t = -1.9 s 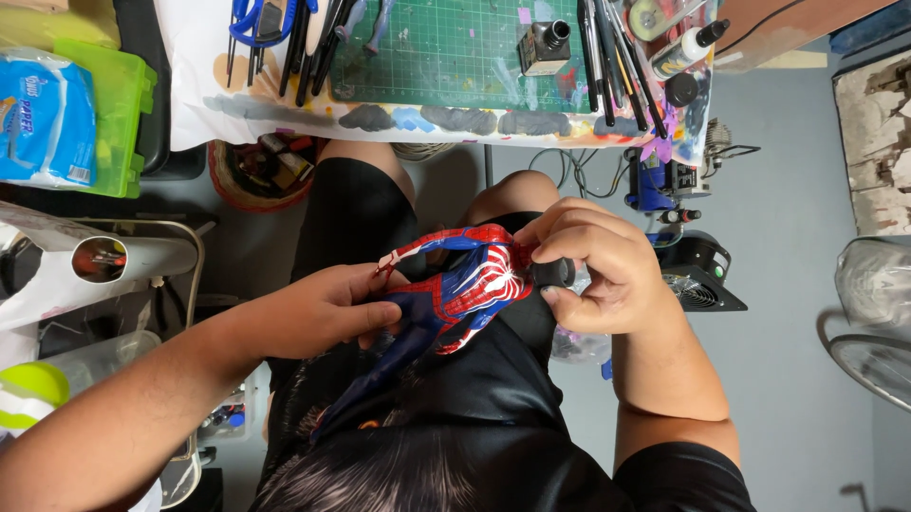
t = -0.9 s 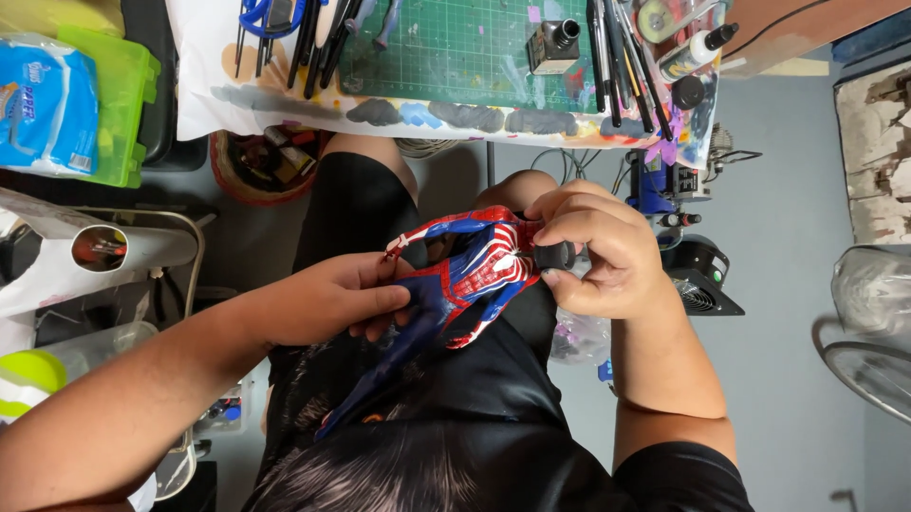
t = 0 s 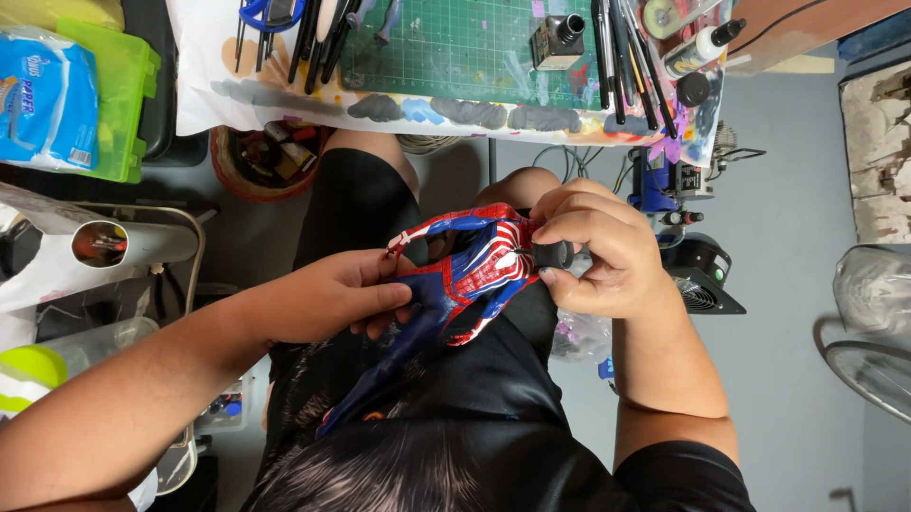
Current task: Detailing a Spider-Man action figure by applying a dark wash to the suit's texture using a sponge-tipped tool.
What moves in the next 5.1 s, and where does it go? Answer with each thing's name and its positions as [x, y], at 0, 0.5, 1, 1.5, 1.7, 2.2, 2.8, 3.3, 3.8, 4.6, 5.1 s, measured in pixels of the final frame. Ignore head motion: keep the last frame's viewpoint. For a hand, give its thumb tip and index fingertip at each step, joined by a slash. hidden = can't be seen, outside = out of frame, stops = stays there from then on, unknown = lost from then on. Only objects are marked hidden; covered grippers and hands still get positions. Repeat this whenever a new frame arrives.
Spider-Man action figure: [468, 276] [468, 276] [468, 276] [468, 276] [468, 276] [469, 276] [480, 199] [521, 189] [527, 214] [525, 227] [525, 229]
black bottle cap with applicator: [551, 255] [549, 256] [549, 257] [549, 259] [550, 257] [555, 254] [666, 230] [662, 261] [632, 275] [578, 296] [563, 295]
left hand: [405, 290]/[414, 304] [405, 292]/[417, 303] [405, 292]/[416, 305] [404, 293]/[415, 304] [405, 292]/[416, 306] [404, 294]/[418, 304] [428, 241]/[441, 236] [488, 234]/[503, 206] [498, 258]/[515, 228] [492, 268]/[503, 233] [491, 270]/[502, 230]
right hand: [536, 263]/[534, 242] [531, 264]/[532, 243] [533, 264]/[532, 242] [534, 265]/[533, 243] [534, 265]/[533, 243] [539, 263]/[539, 241] [655, 257]/[679, 205] [643, 276]/[684, 234] [600, 285]/[638, 250] [549, 297]/[597, 272] [536, 293]/[585, 271]

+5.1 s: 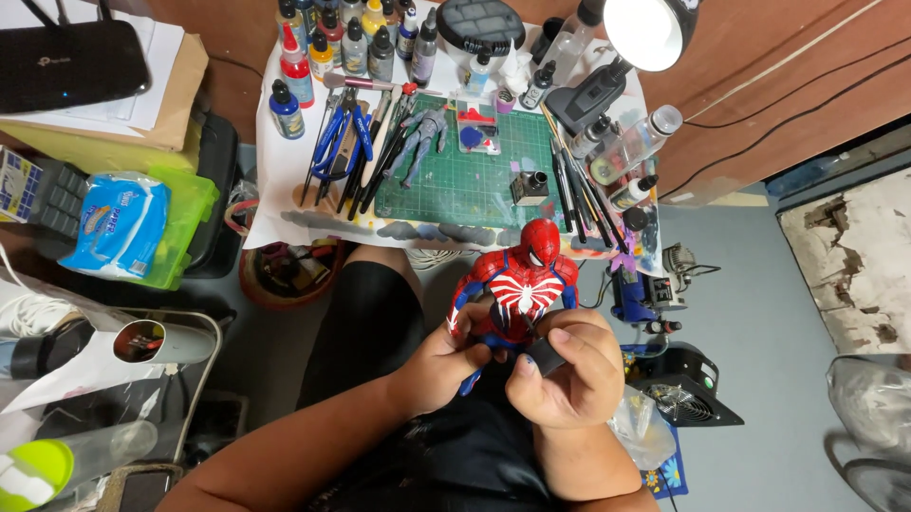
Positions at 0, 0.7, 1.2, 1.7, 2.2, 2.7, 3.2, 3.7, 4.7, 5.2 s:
Spider-Man action figure: [515, 319] [515, 318] [516, 316] [516, 317] [516, 316] [501, 310] [451, 278] [459, 272] [460, 272] [464, 281]
black bottle cap with applicator: [544, 356] [539, 350] [540, 348] [540, 345] [542, 344] [584, 360] [597, 219] [546, 174] [573, 165] [617, 202]
left hand: [490, 352]/[497, 320] [491, 352]/[498, 319] [493, 351]/[497, 317] [493, 350]/[497, 315] [493, 349]/[498, 318] [486, 336]/[497, 312] [436, 313]/[444, 300] [438, 302]/[448, 295] [441, 303]/[453, 285] [447, 305]/[456, 286]
right hand: [524, 356]/[558, 336] [521, 351]/[554, 331] [520, 348]/[554, 329] [520, 347]/[555, 328] [519, 343]/[554, 327] [558, 368]/[590, 343] [598, 223]/[612, 208] [537, 178]/[543, 162] [564, 172]/[566, 157] [601, 209]/[612, 182]

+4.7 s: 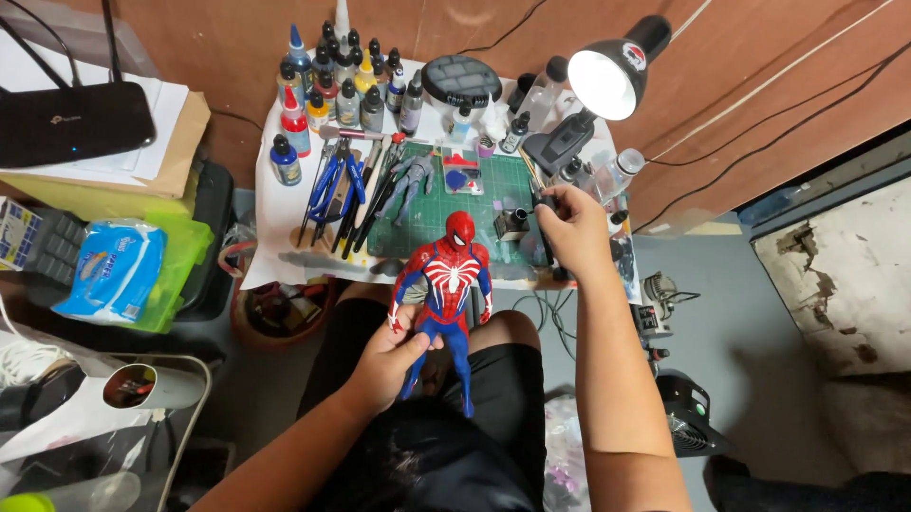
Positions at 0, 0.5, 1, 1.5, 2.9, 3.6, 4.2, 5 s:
Spider-Man action figure: [447, 304] [452, 314] [476, 348] [482, 347] [491, 352] stops
black bottle cap with applicator: [548, 203] [587, 236] [586, 375] [578, 374] [546, 382] stops
left hand: [430, 335]/[441, 317] [435, 337]/[444, 319] [475, 372]/[475, 347] [499, 383]/[509, 339] [498, 385]/[505, 350] stops
right hand: [540, 210]/[541, 197] [573, 243]/[581, 219] [567, 389]/[585, 356] [562, 387]/[584, 354] [534, 391]/[554, 360] stops

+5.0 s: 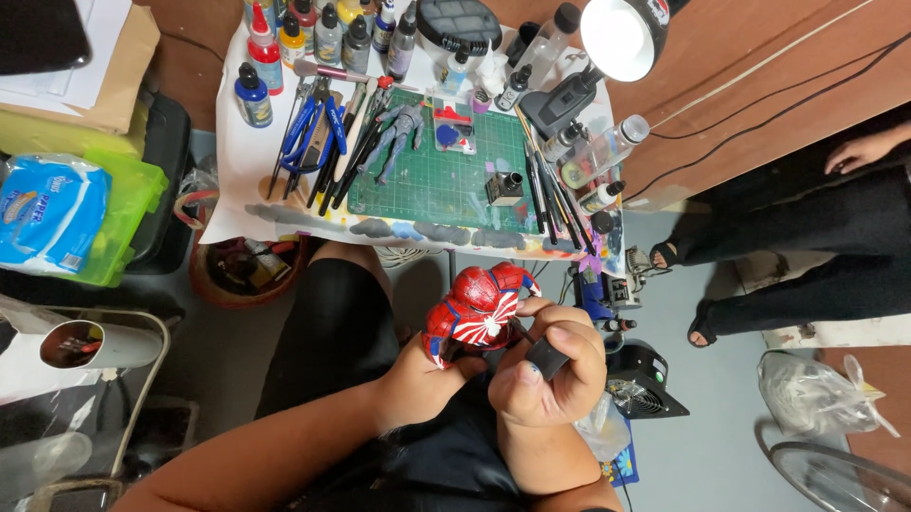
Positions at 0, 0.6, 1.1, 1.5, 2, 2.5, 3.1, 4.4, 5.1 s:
Spider-Man action figure: [483, 326] [481, 326] [469, 330] [465, 316] stops
black bottle cap with applicator: [547, 357] [546, 362] [549, 374] [555, 330] [547, 316] [546, 318] [539, 328] stops
left hand: [486, 360]/[497, 330] [486, 361]/[496, 328] [479, 359]/[494, 324] [478, 352]/[496, 307] [482, 360]/[489, 306] [478, 357]/[485, 301] stops
right hand: [532, 364]/[553, 337] [531, 368]/[553, 339] [536, 386]/[556, 353] [548, 341]/[560, 308] [536, 324]/[549, 295] [534, 325]/[549, 300] [525, 334]/[541, 306] stops

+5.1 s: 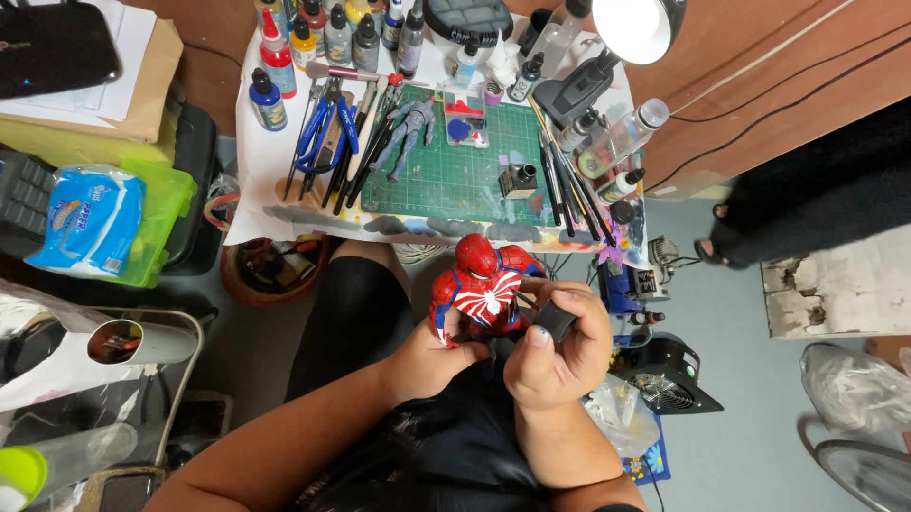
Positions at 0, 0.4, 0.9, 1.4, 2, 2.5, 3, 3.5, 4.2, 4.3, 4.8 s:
black bottle cap with applicator: [552, 320] [552, 319] [549, 319] [565, 315] [563, 307] [560, 303] [551, 332] [542, 355] stops
left hand: [495, 350]/[497, 290] [497, 350]/[496, 288] [499, 349]/[500, 287] [500, 349]/[504, 302] [496, 343]/[501, 297] [495, 341]/[499, 292] [498, 342]/[503, 293] [495, 344]/[502, 297] [510, 328]/[506, 300] [512, 329]/[506, 298] [518, 335]/[511, 298]
right hand: [539, 327]/[556, 300] [536, 325]/[555, 298] [534, 324]/[553, 298] [552, 324]/[568, 298] [553, 313]/[568, 288] [549, 309]/[565, 284] [535, 338]/[557, 311] [520, 363]/[547, 332] [512, 359]/[541, 328] stops

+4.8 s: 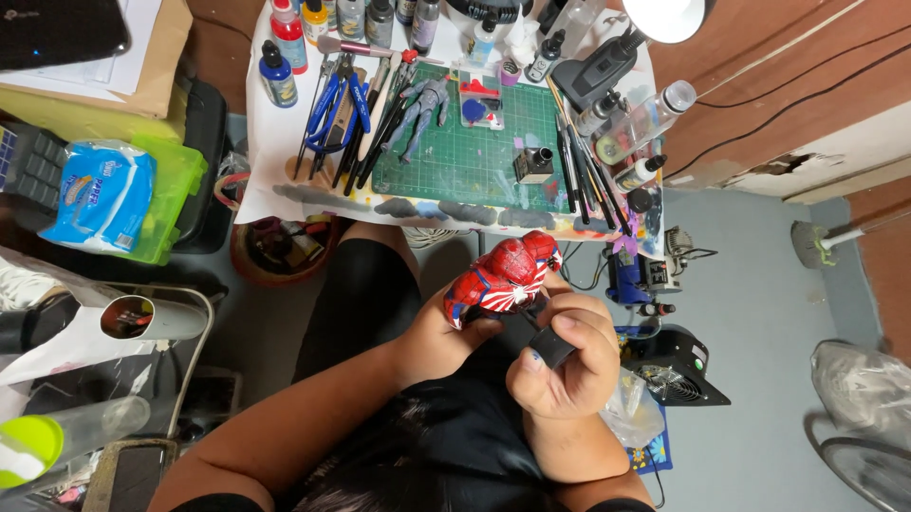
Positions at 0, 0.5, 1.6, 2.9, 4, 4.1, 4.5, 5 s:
right hand: [523, 354]/[556, 322] [521, 350]/[555, 319] [518, 344]/[553, 316] [542, 344]/[570, 315] [538, 336]/[568, 312] stops

